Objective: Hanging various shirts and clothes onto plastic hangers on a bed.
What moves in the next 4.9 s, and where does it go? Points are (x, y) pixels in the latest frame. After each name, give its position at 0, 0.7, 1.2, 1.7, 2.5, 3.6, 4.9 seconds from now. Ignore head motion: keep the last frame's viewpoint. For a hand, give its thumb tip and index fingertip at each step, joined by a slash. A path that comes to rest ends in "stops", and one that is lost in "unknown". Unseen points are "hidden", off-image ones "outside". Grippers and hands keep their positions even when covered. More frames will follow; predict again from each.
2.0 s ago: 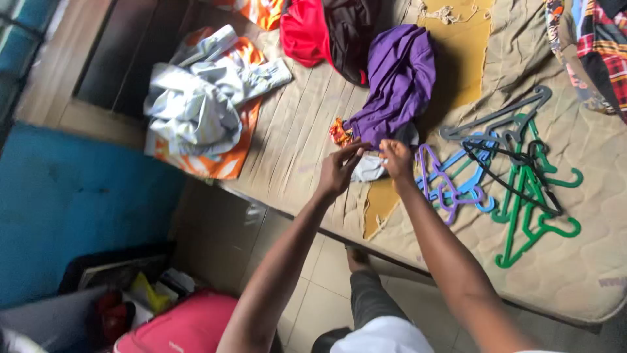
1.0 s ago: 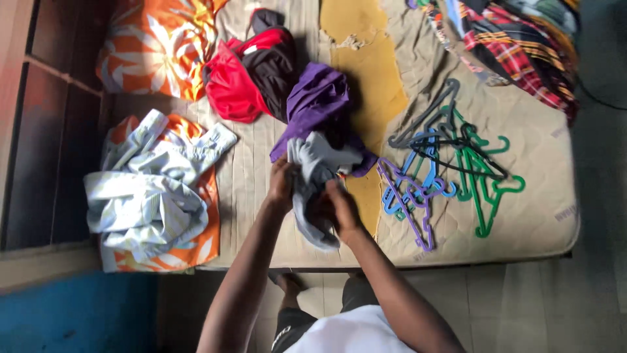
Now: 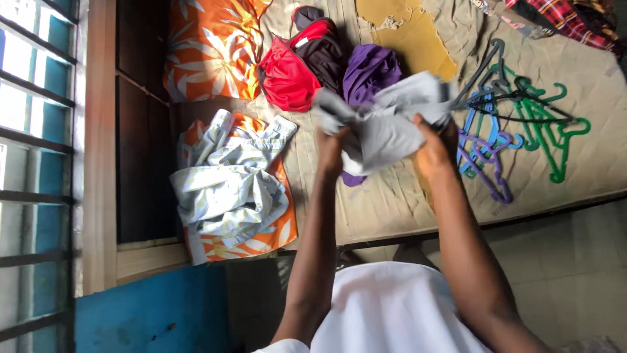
grey T-shirt: (384, 127) (398, 113) (378, 129) (375, 128) (388, 126) (350, 172) (376, 251)
blue plastic hanger: (482, 132) (482, 132) (482, 132) (482, 132) (482, 132) (500, 158) (524, 255)
left hand: (348, 128)/(347, 119) (343, 85)/(341, 81) (361, 87)/(359, 81) (331, 91)/(328, 82) (341, 126)/(345, 113) (301, 163)/(304, 150) (332, 130)/(324, 125)
right hand: (415, 120)/(430, 104) (391, 83)/(432, 54) (359, 114)/(370, 85) (374, 115)/(387, 108) (412, 155)/(411, 157) (422, 186)/(428, 183) (404, 181)/(404, 146)

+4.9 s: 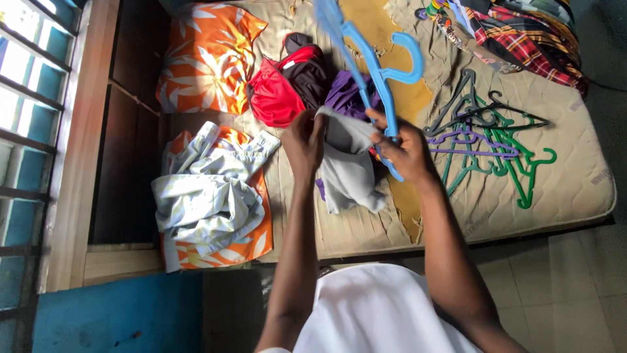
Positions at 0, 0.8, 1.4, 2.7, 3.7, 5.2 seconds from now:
grey T-shirt: (346, 162) (272, 154) (272, 161) (251, 158) (272, 158) (332, 179)
blue plastic hanger: (372, 83) (314, 119) (273, 126) (249, 95) (261, 101) (323, 142)
left hand: (321, 115)/(316, 114) (231, 86)/(222, 76) (245, 105)/(239, 94) (226, 98)/(203, 86) (249, 112)/(242, 106) (314, 163)/(307, 154)
right hand: (372, 140)/(370, 118) (370, 159)/(365, 143) (311, 154)/(313, 145) (282, 117)/(280, 110) (275, 97)/(284, 66) (336, 155)/(345, 130)

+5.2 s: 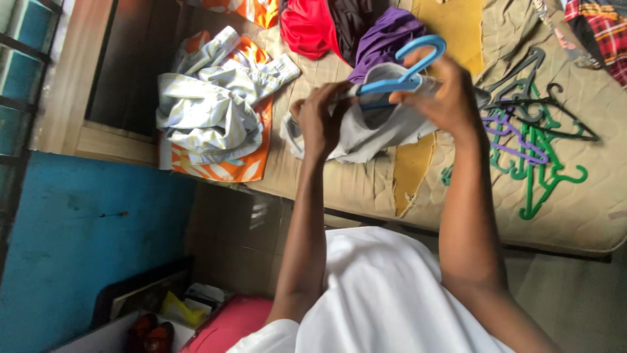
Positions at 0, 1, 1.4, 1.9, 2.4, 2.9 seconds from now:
grey T-shirt: (372, 123) (358, 153) (332, 156) (325, 172) (347, 135) (344, 164)
pale blue shirt with yellow stripes: (216, 103) (216, 103) (216, 103) (216, 103) (210, 127) (238, 92)
blue plastic hanger: (392, 83) (345, 128) (309, 141) (319, 157) (381, 111) (375, 70)
left hand: (355, 98)/(349, 84) (320, 147)/(315, 127) (291, 153)/(278, 139) (290, 177)/(274, 162) (257, 142)/(253, 128) (234, 75)/(223, 47)
right hand: (388, 96)/(408, 65) (346, 141)/(352, 127) (314, 150)/(323, 136) (324, 166)/(334, 154) (377, 125)/(389, 113) (332, 113)/(365, 82)

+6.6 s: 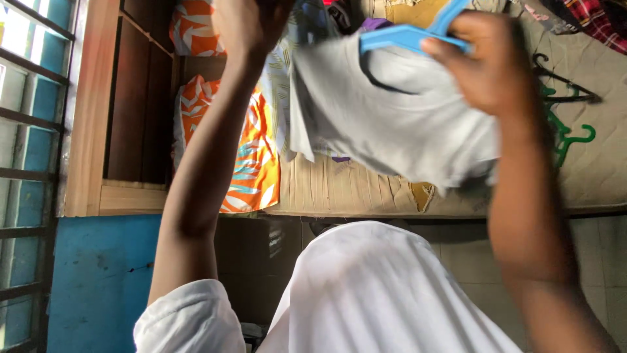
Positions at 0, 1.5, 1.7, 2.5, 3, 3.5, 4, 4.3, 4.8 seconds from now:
grey T-shirt: (397, 113) (362, 149) (355, 145) (342, 127) (335, 80) (312, 122) (312, 136) (320, 107) (328, 134)
pale blue shirt with yellow stripes: (282, 78) (288, 55) (295, 79) (302, 62) (241, 56) (324, 96) (344, 107) (361, 114) (351, 99)
blue plastic hanger: (416, 37) (347, 17) (308, 24) (268, 39) (289, 7) outside outside (343, 34) (401, 26)
left hand: outside (348, 43)/(352, 19) (311, 25)/(307, 6) (264, 28)/(259, 16) (290, 15)/(286, 1) (293, 3)/outside (326, 21)/(320, 8) (320, 33)/(317, 18) (271, 52)/(262, 58)
right hand: (423, 44)/(433, 49) (362, 55)/(374, 27) (360, 72)/(348, 55) (379, 69)/(379, 39) outside (362, 84)/(346, 28) (318, 12)/outside outside (420, 5)/outside

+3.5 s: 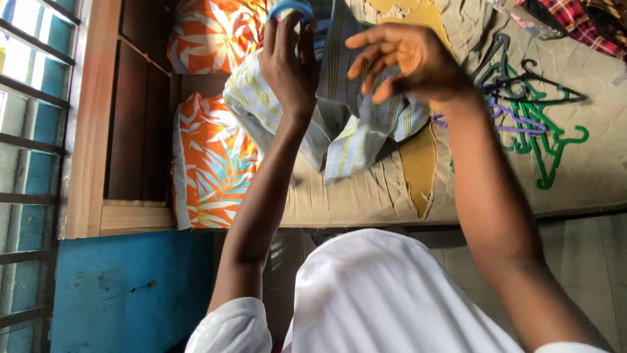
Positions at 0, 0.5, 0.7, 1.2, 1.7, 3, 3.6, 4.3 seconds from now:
grey T-shirt: (328, 132) (329, 145) (335, 118) (343, 142) (346, 148) (367, 131) (368, 143) (376, 150)
pale blue shirt with yellow stripes: (338, 108) (358, 116) (374, 122) (363, 109) (359, 112) (369, 131) (371, 145) (369, 155)
blue plastic hanger: (292, 14) (328, 22) (353, 50) (407, 38) (397, 48) (343, 79) (350, 82) (362, 97)
left hand: (306, 27)/(300, 18) (337, 40)/(331, 29) (332, 51)/(328, 38) (286, 72)/(277, 78) (277, 78)/(267, 66) (351, 77)/(342, 70) (363, 90)/(358, 80) (377, 103)/(373, 98)
right hand: (373, 93)/(356, 44) (329, 33)/(339, 13) (375, 12)/(379, 10) (424, 18)/(424, 11) (407, 23)/(410, 17) (388, 80)/(386, 73) (389, 96)/(384, 89) (382, 110)/(380, 97)

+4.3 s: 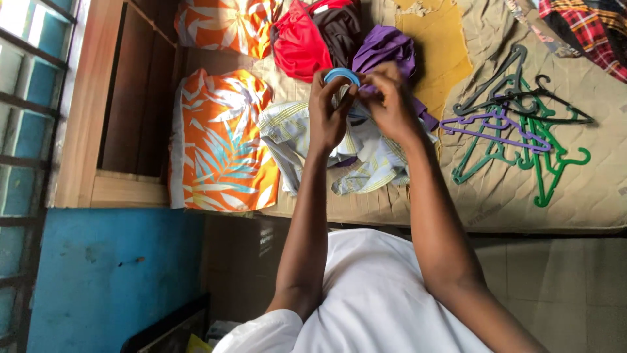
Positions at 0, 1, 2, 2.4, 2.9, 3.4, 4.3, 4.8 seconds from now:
grey T-shirt: (355, 137) (365, 134) (370, 138) (376, 135) (373, 141) (359, 135) (356, 128) (364, 122)
pale blue shirt with yellow stripes: (348, 142) (362, 134) (372, 150) (376, 150) (368, 158) (367, 150) (375, 140) (372, 136)
blue plastic hanger: (341, 80) (358, 81) (366, 100) (379, 94) (372, 96) (348, 86) (376, 76) (365, 68)
left hand: (357, 87)/(352, 82) (349, 96)/(345, 75) (341, 110)/(348, 98) (335, 107)/(339, 93) (368, 113)/(361, 94) (347, 107)/(339, 82) (332, 101)/(322, 95) (362, 97)/(340, 63)
right hand: (362, 94)/(360, 81) (368, 73)/(373, 77) (378, 84)/(381, 90) (393, 75)/(396, 83) (378, 89)/(387, 87) (371, 95)/(370, 86) (380, 65)/(394, 68) (367, 67)/(375, 68)

